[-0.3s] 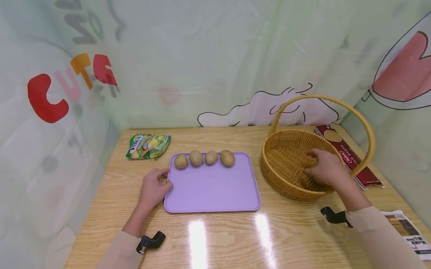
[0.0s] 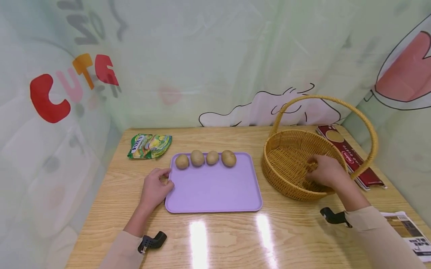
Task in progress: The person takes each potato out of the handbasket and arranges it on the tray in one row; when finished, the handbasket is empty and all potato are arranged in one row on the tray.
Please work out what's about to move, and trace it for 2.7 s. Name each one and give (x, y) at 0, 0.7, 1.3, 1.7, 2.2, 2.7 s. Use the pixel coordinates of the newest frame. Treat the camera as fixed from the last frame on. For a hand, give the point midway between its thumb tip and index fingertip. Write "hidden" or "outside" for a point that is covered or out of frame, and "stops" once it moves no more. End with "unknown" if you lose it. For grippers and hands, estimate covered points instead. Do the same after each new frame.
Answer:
small yellow-brown potato: (312, 167) (304, 176) (288, 162) (275, 155) (256, 157) (243, 159)
right hand: (315, 169) (308, 175) (294, 161) (280, 155) (261, 158) (248, 159)

